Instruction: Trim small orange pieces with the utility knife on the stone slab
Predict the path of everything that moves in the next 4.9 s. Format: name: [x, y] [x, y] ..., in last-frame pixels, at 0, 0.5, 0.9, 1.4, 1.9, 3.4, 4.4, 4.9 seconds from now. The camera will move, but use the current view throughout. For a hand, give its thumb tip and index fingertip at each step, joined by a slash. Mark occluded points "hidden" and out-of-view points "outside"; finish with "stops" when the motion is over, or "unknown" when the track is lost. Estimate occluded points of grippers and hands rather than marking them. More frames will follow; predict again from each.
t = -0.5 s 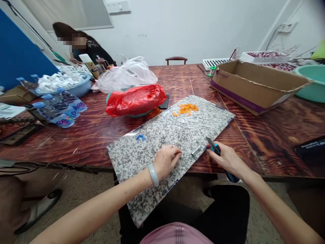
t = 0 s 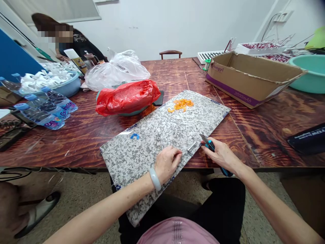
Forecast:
bunch of thin clear plastic tubes: [184, 154] [187, 152] [187, 151] [190, 149] stops
right hand: [204, 147]/[202, 145] [204, 147]/[202, 145] [204, 146]/[202, 144] [205, 144]/[203, 143] [204, 145]/[201, 141] [201, 147]/[197, 142] stops

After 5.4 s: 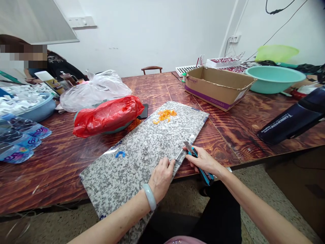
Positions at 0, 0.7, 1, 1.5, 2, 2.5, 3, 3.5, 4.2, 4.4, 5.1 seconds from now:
blue and black utility knife: [193, 152] [194, 154] [188, 164] [185, 165] [184, 165] [182, 163] [187, 168] [193, 161] [193, 138] [195, 139] [194, 149]
bunch of thin clear plastic tubes: [177, 157] [177, 158] [175, 160] [175, 160] [174, 160] [173, 161] [172, 163] [177, 161] stops
left hand: [169, 169]/[174, 162] [169, 169]/[174, 164] [170, 169]/[175, 164] [171, 169]/[175, 165] [171, 169]/[173, 166] [170, 166]/[169, 168] [170, 167]/[170, 169] [174, 163]/[173, 166] [172, 167]/[175, 166] [175, 163]/[174, 165] [172, 167]/[176, 163]
right hand: [187, 156]/[183, 150] [188, 156]/[189, 157] [185, 167]/[187, 166] [184, 169]/[187, 168] [186, 170]/[187, 168] [183, 167]/[185, 165] [188, 173]/[190, 171] [190, 164]/[193, 166] [192, 141]/[192, 141] [192, 142]/[192, 142] [188, 151]/[185, 149]

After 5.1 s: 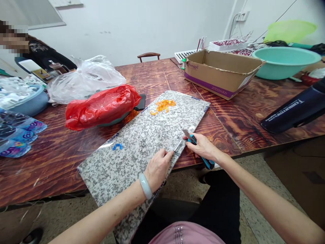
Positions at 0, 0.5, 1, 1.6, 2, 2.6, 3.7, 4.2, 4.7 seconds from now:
blue and black utility knife: [193, 140] [193, 141] [192, 141] [192, 141] [192, 142] [190, 147] [183, 156] [181, 154] [185, 159]
bunch of thin clear plastic tubes: [176, 150] [176, 149] [176, 149] [176, 149] [175, 149] [175, 150] [173, 152] [169, 153] [168, 155]
left hand: [170, 159]/[175, 154] [172, 157]/[175, 154] [171, 158]/[174, 155] [169, 160]/[173, 156] [169, 160]/[173, 156] [170, 161]/[173, 156] [169, 161]/[171, 158] [166, 159]/[165, 161] [167, 161]/[167, 163]
right hand: [187, 143]/[184, 140] [186, 144]/[183, 139] [185, 144]/[182, 141] [185, 145]/[183, 141] [185, 145]/[182, 142] [187, 150]/[190, 152] [185, 161]/[187, 159] [184, 160]/[186, 158] [188, 164]/[189, 163]

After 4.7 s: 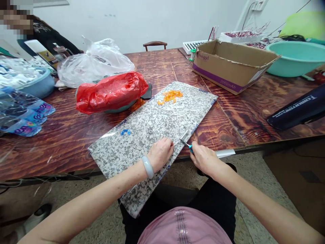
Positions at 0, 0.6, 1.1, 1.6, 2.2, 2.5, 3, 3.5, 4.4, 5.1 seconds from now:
blue and black utility knife: [190, 147] [202, 133] [200, 122] [201, 129] [198, 130] [199, 131] [199, 130] [191, 143] [188, 144] [185, 143]
bunch of thin clear plastic tubes: [175, 142] [182, 137] [182, 138] [183, 137] [182, 137] [182, 137] [181, 137] [179, 138] [179, 139] [176, 139]
left hand: [173, 147]/[173, 149] [181, 141]/[179, 143] [177, 147]/[182, 142] [181, 141]/[180, 143] [180, 143]/[180, 143] [179, 141]/[179, 143] [178, 140]/[178, 143] [178, 141]/[178, 144] [178, 143]/[177, 145] [173, 141]/[172, 144]
right hand: [193, 152]/[194, 150] [197, 136]/[197, 137] [197, 124]/[198, 125] [196, 131]/[193, 131] [192, 133]/[189, 130] [192, 133]/[189, 130] [193, 133]/[190, 130] [190, 147]/[193, 147] stops

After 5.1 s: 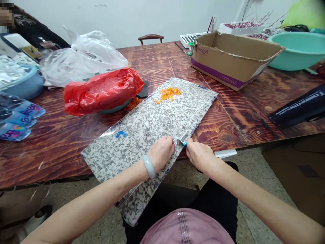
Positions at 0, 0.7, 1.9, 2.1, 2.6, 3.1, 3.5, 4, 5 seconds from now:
blue and black utility knife: [185, 144] [191, 149] [207, 119] [206, 123] [202, 130] stops
bunch of thin clear plastic tubes: [175, 141] [176, 142] [182, 139] stops
left hand: [171, 143]/[171, 146] [173, 145]/[173, 149] [178, 147]/[177, 148] [174, 151]/[180, 145] [180, 143]/[178, 147] [177, 146]/[180, 145] [178, 146]/[181, 144] [177, 146]/[181, 144] [176, 145]/[179, 144]
right hand: [190, 150]/[190, 147] [191, 153]/[194, 153] [203, 122]/[204, 123] [202, 126]/[201, 127] [197, 132]/[194, 131] [195, 133]/[191, 130] [193, 135]/[189, 130] [193, 134]/[189, 131] [196, 134]/[195, 135]

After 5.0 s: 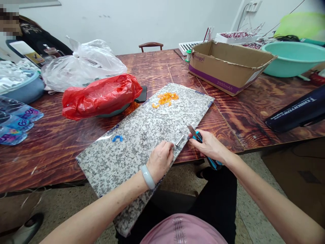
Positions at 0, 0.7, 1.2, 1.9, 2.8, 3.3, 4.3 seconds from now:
blue and black utility knife: [198, 136] [185, 150] [184, 150] [183, 150] [198, 142] [188, 131] [206, 124]
left hand: [172, 150]/[175, 149] [172, 150]/[173, 152] [172, 151]/[173, 153] [167, 150]/[167, 152] [170, 152]/[171, 154] [172, 150]/[173, 152] [172, 150]/[174, 150]
right hand: [192, 139]/[191, 140] [186, 155]/[188, 153] [187, 155]/[188, 153] [187, 155]/[188, 153] [194, 144]/[195, 147] [187, 136]/[188, 135] [202, 128]/[203, 130]

